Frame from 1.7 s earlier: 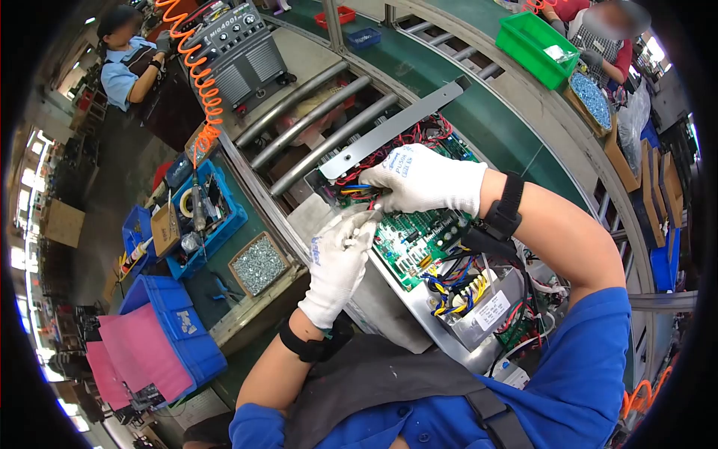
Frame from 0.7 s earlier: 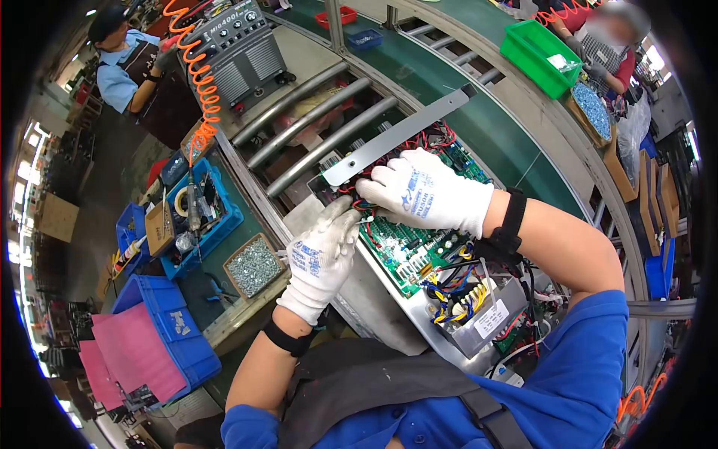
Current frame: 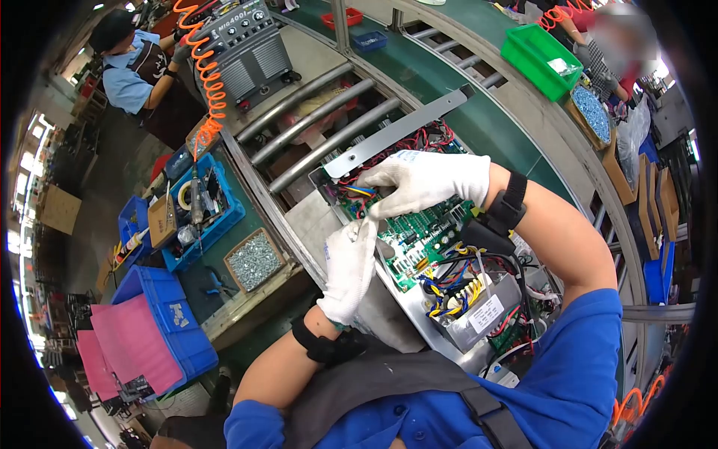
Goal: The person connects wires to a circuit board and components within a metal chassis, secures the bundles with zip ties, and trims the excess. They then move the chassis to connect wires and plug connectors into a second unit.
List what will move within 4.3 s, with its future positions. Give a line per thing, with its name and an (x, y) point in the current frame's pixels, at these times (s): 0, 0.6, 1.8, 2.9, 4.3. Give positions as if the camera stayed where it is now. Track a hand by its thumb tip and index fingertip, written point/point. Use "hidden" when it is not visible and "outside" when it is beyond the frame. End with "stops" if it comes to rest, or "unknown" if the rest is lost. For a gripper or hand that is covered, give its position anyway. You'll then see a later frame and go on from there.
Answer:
multicolored wire bundle: (357, 193) (355, 192) (356, 191) (336, 196) (370, 192)
left hand: (374, 220)/(380, 231) (369, 216)/(376, 219) (381, 272)/(379, 270) (339, 206)/(344, 208) (360, 226)/(374, 206)
right hand: (373, 209)/(358, 196) (375, 195)/(363, 186) (403, 264)/(395, 257) (437, 205)/(434, 210) (375, 203)/(365, 213)

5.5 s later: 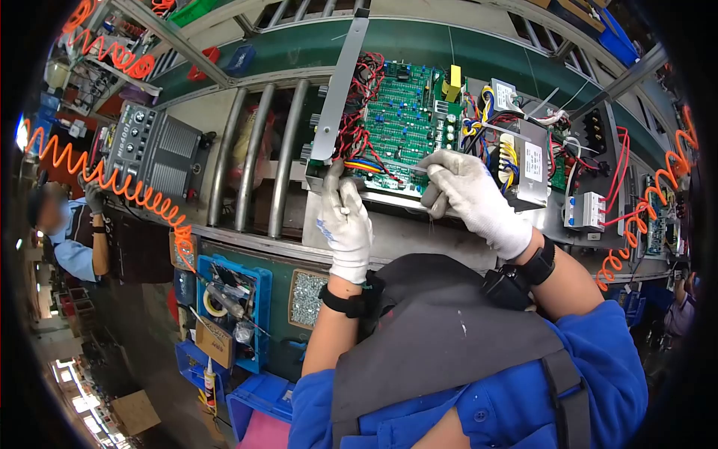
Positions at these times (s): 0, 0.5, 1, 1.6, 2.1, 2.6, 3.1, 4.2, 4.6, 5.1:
white zip tie: (395, 168) (398, 165) (402, 168) hidden hidden (416, 153) (389, 163) (382, 165) (381, 171) (374, 172)
left hand: (346, 182)/(332, 162) (342, 174)/(338, 160) (347, 161)/(347, 161) (347, 164)/(354, 169) (355, 179)/(346, 165) (358, 166)/(352, 161) (348, 167)/(347, 163) (379, 170)/(369, 151) (373, 177)/(371, 171) (367, 183)/(352, 167)
right hand: (434, 168)/(420, 171) (433, 168)/(419, 172) (430, 167)/(418, 172) (379, 162)/(371, 155) (368, 145)/(377, 165) (449, 165)/(436, 164) (420, 165)/(405, 163) (401, 163)/(390, 155) (403, 163)/(387, 156) (399, 167)/(389, 163)

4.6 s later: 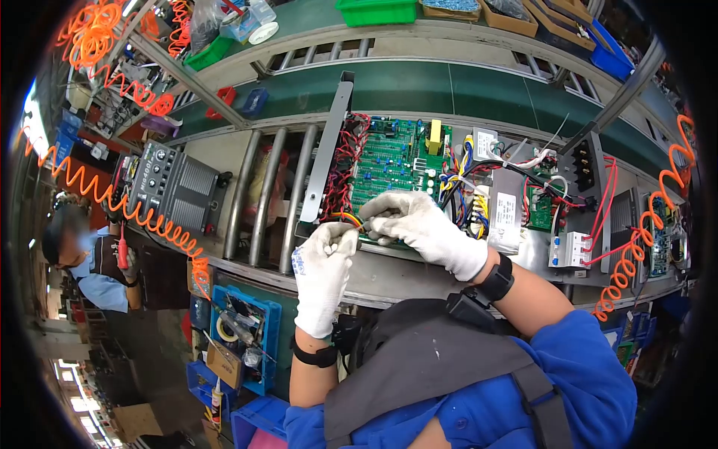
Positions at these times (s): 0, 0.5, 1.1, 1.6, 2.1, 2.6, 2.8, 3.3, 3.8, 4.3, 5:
multicolored wire bundle: (348, 218) (346, 215) (346, 215) (346, 215) (345, 208) (341, 210) (340, 208) (340, 213) (334, 204) (337, 204) (346, 219)
white zip tie: (359, 229) (355, 229) (360, 226) (360, 228) (364, 234) (352, 230) (353, 221) (352, 218) (350, 218) (350, 226) (356, 216)
left hand: (352, 235)/(352, 228) (349, 238)/(337, 224) (360, 240)/(362, 229) (355, 235)/(354, 238) (352, 225)/(352, 233) (354, 244)/(335, 217) (355, 235)/(337, 214) (353, 241)/(348, 230) (353, 226)/(348, 223) (355, 237)/(338, 232) (352, 230)/(334, 224)
right hand: (375, 223)/(364, 216) (371, 227)/(365, 222) (369, 223)/(367, 218) (366, 226)/(365, 221) (371, 269)/(365, 266) (386, 172)/(362, 166) (387, 213)/(356, 210) (376, 199)/(342, 201) (360, 205)/(343, 204) (361, 205)/(345, 210) (363, 207)/(335, 208)

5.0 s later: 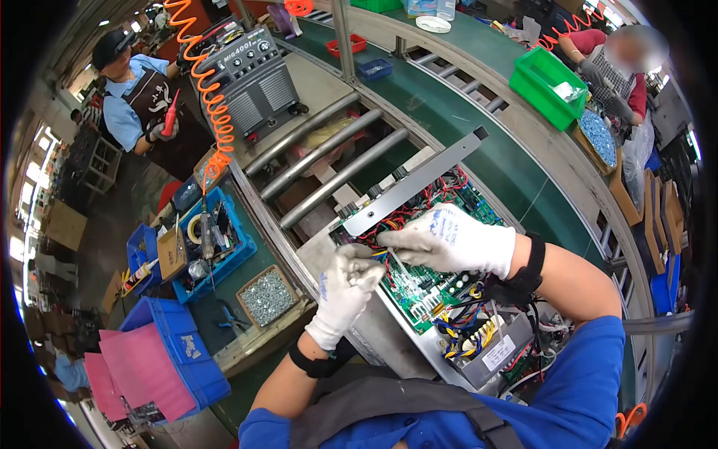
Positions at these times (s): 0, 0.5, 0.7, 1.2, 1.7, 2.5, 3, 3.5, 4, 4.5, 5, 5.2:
multicolored wire bundle: (379, 249) (377, 236) stops
red and black twisted wires: (413, 209) (413, 209) (413, 209) (413, 209) (413, 209) (435, 211) (439, 205) (400, 218) (400, 218) (398, 217) (405, 222) (409, 219)
white zip tie: hidden hidden hidden hidden hidden (417, 290) (431, 248) (424, 262) (419, 262) (387, 253) (350, 238) (381, 252)
left hand: (378, 265)/(367, 245) (380, 267)/(378, 248) (384, 272)/(381, 246) (420, 330)/(427, 308) (393, 319)/(402, 314) (414, 298)/(412, 296) (439, 256)/(440, 262) (427, 270)/(431, 268) (421, 272)/(424, 266) (418, 266)/(420, 262) (392, 263)/(388, 250) (412, 262)/(411, 250)
right hand: (404, 259)/(383, 240) (400, 271)/(392, 267) (398, 275)/(398, 271) (457, 338)/(460, 313) (509, 302)/(519, 296) (461, 247)/(452, 240) (468, 234)/(454, 231) (416, 220)/(408, 208) (416, 221)/(405, 215) (419, 216)/(404, 211) (422, 211)/(417, 208) (429, 211)/(418, 214)

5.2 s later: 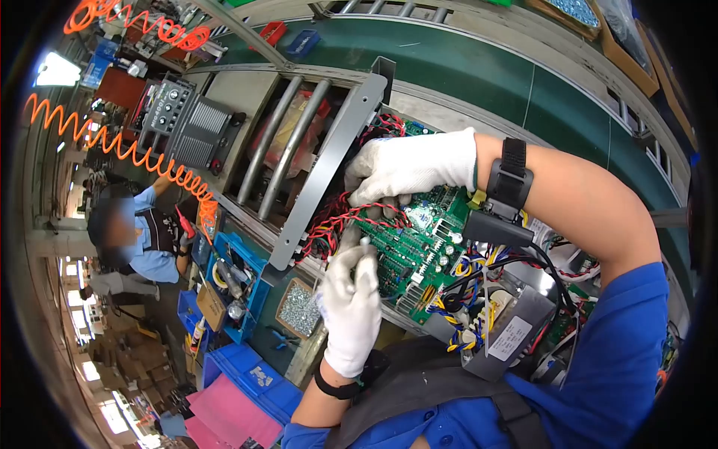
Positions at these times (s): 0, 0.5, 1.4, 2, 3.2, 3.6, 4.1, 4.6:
red and black twisted wires: (350, 212) (355, 215) (339, 213) (341, 205) (336, 222) (336, 213) stops
white zip tie: (325, 269) (304, 269) (324, 279) (308, 274) (312, 267) (287, 259) (296, 253) (293, 253)
left hand: (367, 265)/(364, 250) (365, 236)/(368, 234) (378, 258)/(375, 248) (362, 253)/(360, 239) (364, 245)/(349, 229) (368, 244)/(369, 228) (374, 240)/(375, 250) (368, 234)/(337, 196)
right hand: (353, 205)/(357, 203) (386, 215)/(374, 216) (376, 214)/(360, 192) (371, 182)/(365, 171) (350, 199)/(349, 192) (373, 218)/(369, 214) (364, 214)/(363, 212) (376, 226)/(369, 223)

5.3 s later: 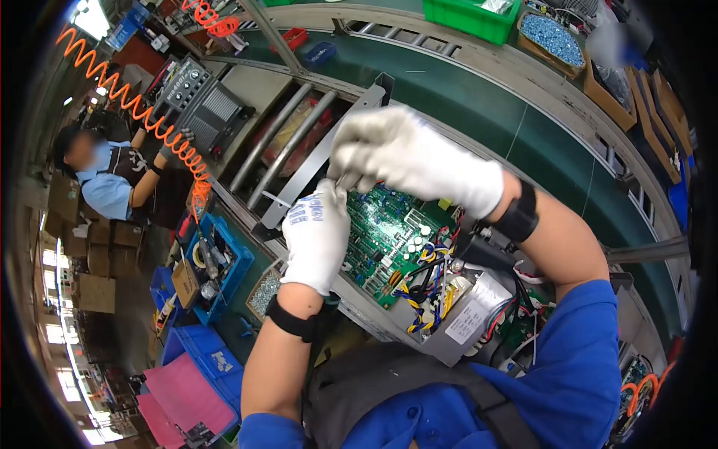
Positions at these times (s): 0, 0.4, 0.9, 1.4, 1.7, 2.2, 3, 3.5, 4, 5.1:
red and black twisted wires: (331, 176) (331, 176) (331, 176) (340, 185) (344, 174) (343, 161) (338, 182) (333, 183) (335, 180) (330, 181)
white zip tie: (339, 182) (339, 158) (339, 158) (339, 158) (339, 158) hidden hidden hidden hidden hidden
white zip tie: hidden hidden (359, 220) (345, 229) (284, 259) (347, 188) (374, 202) (375, 204) (377, 206) (373, 210)
left hand: (337, 189)/(333, 192) (395, 257)/(371, 209) (358, 248)/(350, 211) (348, 238)/(351, 219) (354, 221)/(354, 209) (333, 203)/(335, 190) (353, 228)/(355, 220) stops
right hand: (341, 157)/(333, 163) (381, 262)/(375, 247) (386, 213)/(385, 207) (361, 168)/(357, 156) (358, 152)/(371, 162) (361, 180)/(368, 183) (356, 155)/(348, 155) (346, 164)/(345, 164) (343, 159)/(346, 173) (337, 139)/(340, 160)

